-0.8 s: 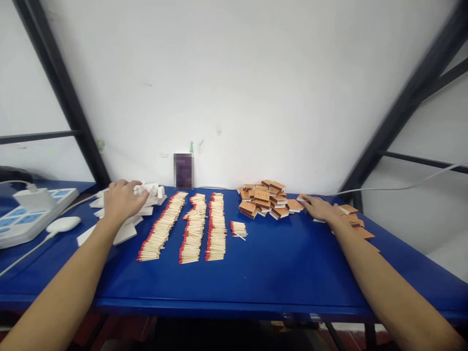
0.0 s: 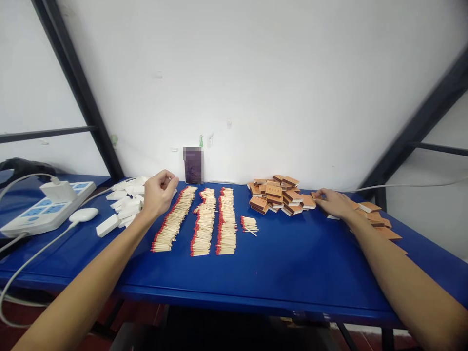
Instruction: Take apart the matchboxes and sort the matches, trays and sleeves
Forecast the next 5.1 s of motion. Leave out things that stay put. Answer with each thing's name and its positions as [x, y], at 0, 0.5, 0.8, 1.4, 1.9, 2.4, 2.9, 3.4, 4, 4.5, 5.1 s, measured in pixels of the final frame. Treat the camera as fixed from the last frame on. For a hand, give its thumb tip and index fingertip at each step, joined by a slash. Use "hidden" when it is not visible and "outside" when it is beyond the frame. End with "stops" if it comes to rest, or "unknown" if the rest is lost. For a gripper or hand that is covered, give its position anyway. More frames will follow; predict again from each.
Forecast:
orange matchbox sleeve: [317, 195] [324, 176] [296, 185] [271, 197] [260, 208] [262, 209] [263, 206] [260, 215] [261, 225] [277, 221] [275, 213]
white matchbox tray: hidden hidden hidden hidden hidden [250, 209] [250, 202] [250, 215] [248, 226] [252, 226] [252, 222]
left hand: [178, 180]/[175, 187] [246, 226]/[251, 214] [258, 239]/[250, 219] [254, 213]/[251, 206] [256, 215]/[257, 197] [256, 215]/[260, 200] [259, 208]/[253, 204] [252, 218]/[256, 212] [245, 233]/[251, 222] [244, 233]/[251, 222] [245, 229]/[251, 219]
right hand: [316, 199]/[316, 199] [317, 183]/[326, 176] [293, 190]/[299, 181] [270, 208]/[268, 187] [270, 209]/[261, 200] [267, 210]/[261, 198] [271, 202]/[256, 207] [261, 222]/[253, 208] [266, 233]/[257, 222] [280, 229]/[273, 218] [276, 219]/[287, 214]

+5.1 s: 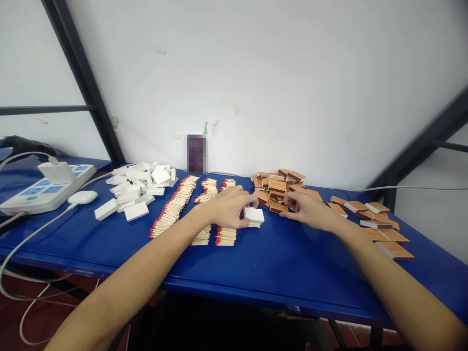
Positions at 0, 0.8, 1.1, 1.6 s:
white matchbox tray: [254, 214] [153, 161] [146, 165] [147, 168]
left hand: [246, 220]/[253, 211] [155, 169]/[152, 159] [149, 172]/[144, 161] [150, 173]/[144, 162]
right hand: [278, 212]/[290, 209] [253, 234]/[261, 230] [256, 226]/[262, 227] [254, 227]/[258, 230]

